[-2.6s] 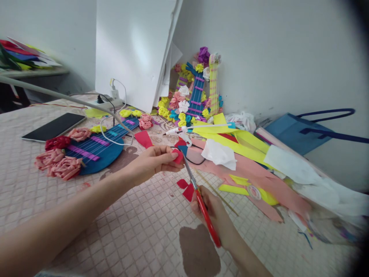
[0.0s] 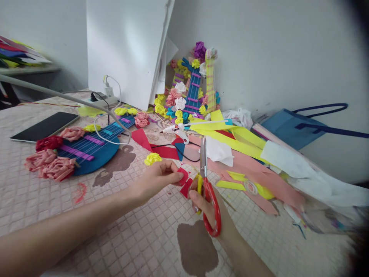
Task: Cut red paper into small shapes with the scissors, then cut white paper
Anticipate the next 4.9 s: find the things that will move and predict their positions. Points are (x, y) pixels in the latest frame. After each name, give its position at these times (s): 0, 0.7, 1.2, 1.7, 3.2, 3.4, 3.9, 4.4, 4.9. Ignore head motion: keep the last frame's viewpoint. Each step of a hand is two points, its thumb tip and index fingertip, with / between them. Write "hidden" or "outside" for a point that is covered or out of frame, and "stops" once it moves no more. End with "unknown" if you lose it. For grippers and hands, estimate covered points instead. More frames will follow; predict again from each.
red and yellow handled scissors: (205, 181) (205, 180) (191, 189) (189, 190) (190, 188) (192, 187) (193, 188) (202, 179) (208, 178)
rounded red paper petal: (182, 176) (183, 179) (174, 158) (173, 157) (173, 157) (174, 157) (174, 158) (181, 174) (186, 185)
left hand: (186, 174)/(179, 178) (189, 176)/(181, 181) (176, 156)/(170, 162) (175, 155)/(171, 162) (175, 155)/(169, 161) (177, 156)/(169, 162) (178, 157)/(170, 162) (185, 172)/(178, 176) (191, 185)/(181, 188)
right hand: (189, 190)/(193, 194) (194, 186)/(195, 194) (183, 195)/(187, 205) (180, 200)/(186, 203) (183, 194)/(186, 203) (189, 193)/(187, 202) (187, 196)/(193, 202) (192, 189)/(196, 196) (190, 192)/(195, 189)

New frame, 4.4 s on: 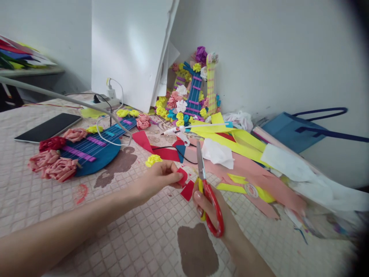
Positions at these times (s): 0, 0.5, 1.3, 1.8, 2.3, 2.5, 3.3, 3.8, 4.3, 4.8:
red and yellow handled scissors: (203, 181) (209, 180) (207, 179) (205, 177) (205, 180) (208, 179) (208, 182) (210, 182) (201, 186) (193, 189)
rounded red paper petal: (182, 176) (187, 187) (189, 194) (190, 197) (188, 192) (188, 192) (184, 187) (185, 177) (179, 158) (178, 159)
left hand: (186, 174)/(179, 178) (192, 187)/(182, 190) (190, 200)/(196, 192) (191, 197)/(196, 194) (189, 197)/(188, 194) (192, 183)/(189, 188) (187, 186)/(179, 186) (189, 178)/(181, 182) (180, 159)/(171, 161) (180, 160)/(170, 162)
right hand: (193, 191)/(197, 199) (191, 194)/(196, 192) (191, 196)/(195, 192) (193, 197)/(195, 195) (189, 195)/(194, 194) (191, 191)/(197, 192) stops

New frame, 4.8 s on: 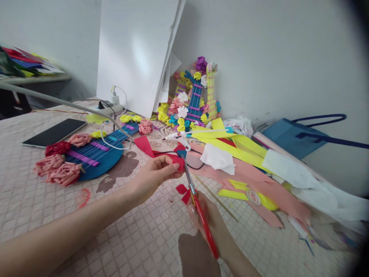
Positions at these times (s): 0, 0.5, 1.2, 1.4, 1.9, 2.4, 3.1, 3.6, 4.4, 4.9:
red and yellow handled scissors: (194, 195) (195, 195) (195, 195) (194, 195) (194, 195) (198, 192) (211, 183) (215, 184) (217, 181) (213, 180)
rounded red paper petal: (180, 165) (180, 164) (178, 163) (178, 161) (177, 160) (175, 159) (178, 181) (182, 182) stops
red paper rectangle: (187, 197) (187, 197) (187, 197) (187, 197) (187, 197) (187, 197) (187, 197) (187, 197) (191, 189) (195, 189)
left hand: (181, 166)/(172, 167) (181, 165)/(171, 167) (180, 162)/(173, 164) (179, 160)/(173, 163) (177, 159)/(172, 162) (175, 155)/(170, 159) (180, 181)/(180, 182) (183, 187)/(187, 189) (187, 184)/(188, 188) (192, 183)/(186, 185)
right hand: (186, 205)/(193, 211) (186, 207)/(195, 209) (187, 206)/(195, 210) (187, 206)/(195, 211) (187, 207)/(195, 211) (198, 197)/(193, 208) (203, 186)/(209, 194) (204, 186)/(211, 192) (211, 180)/(208, 190) (197, 191)/(203, 189)

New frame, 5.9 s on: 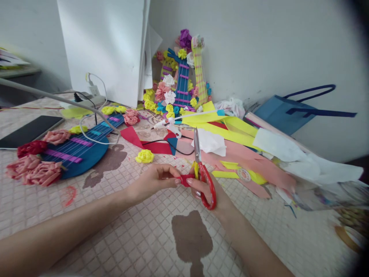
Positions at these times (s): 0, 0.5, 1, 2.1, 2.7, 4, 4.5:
left hand: (183, 182)/(180, 183) (182, 185)/(179, 186) (182, 182)/(177, 178) (182, 181)/(176, 182) (182, 181)/(176, 183) (182, 180)/(178, 185) (180, 172)/(181, 182)
right hand: (187, 180)/(191, 177) (182, 183)/(188, 179) (180, 184)/(187, 180) (181, 182)/(188, 178) (182, 181)/(189, 177) (185, 181)/(190, 177) (186, 180)/(191, 177)

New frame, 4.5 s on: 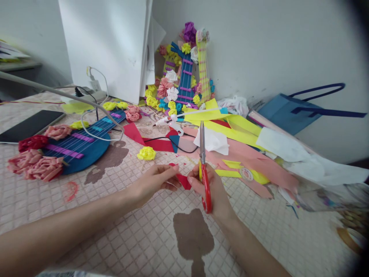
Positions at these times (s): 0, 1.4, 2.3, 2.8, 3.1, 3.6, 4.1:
left hand: (182, 170)/(183, 181) (185, 179)/(181, 184) (183, 171)/(182, 184) (186, 178)/(181, 184) (188, 184)/(182, 191) (190, 192)/(185, 192) (182, 173)/(177, 177)

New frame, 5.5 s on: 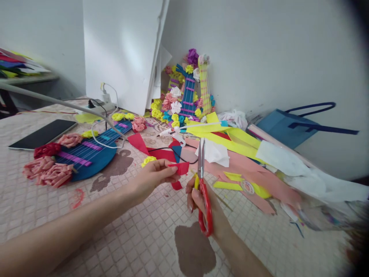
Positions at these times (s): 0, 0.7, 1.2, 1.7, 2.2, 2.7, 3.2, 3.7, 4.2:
red and yellow handled scissors: (201, 179) (185, 191) stops
red paper rectangle: (179, 169) (167, 156) stops
left hand: (179, 168)/(174, 172) (171, 157)/(166, 160) stops
right hand: (190, 189)/(190, 188) (176, 202)/(178, 203) (173, 203)/(179, 204) (176, 199)/(181, 205) (176, 198)/(180, 205) (176, 199)/(181, 206) (176, 197)/(183, 206) (175, 198)/(187, 207) (176, 200)/(186, 208)

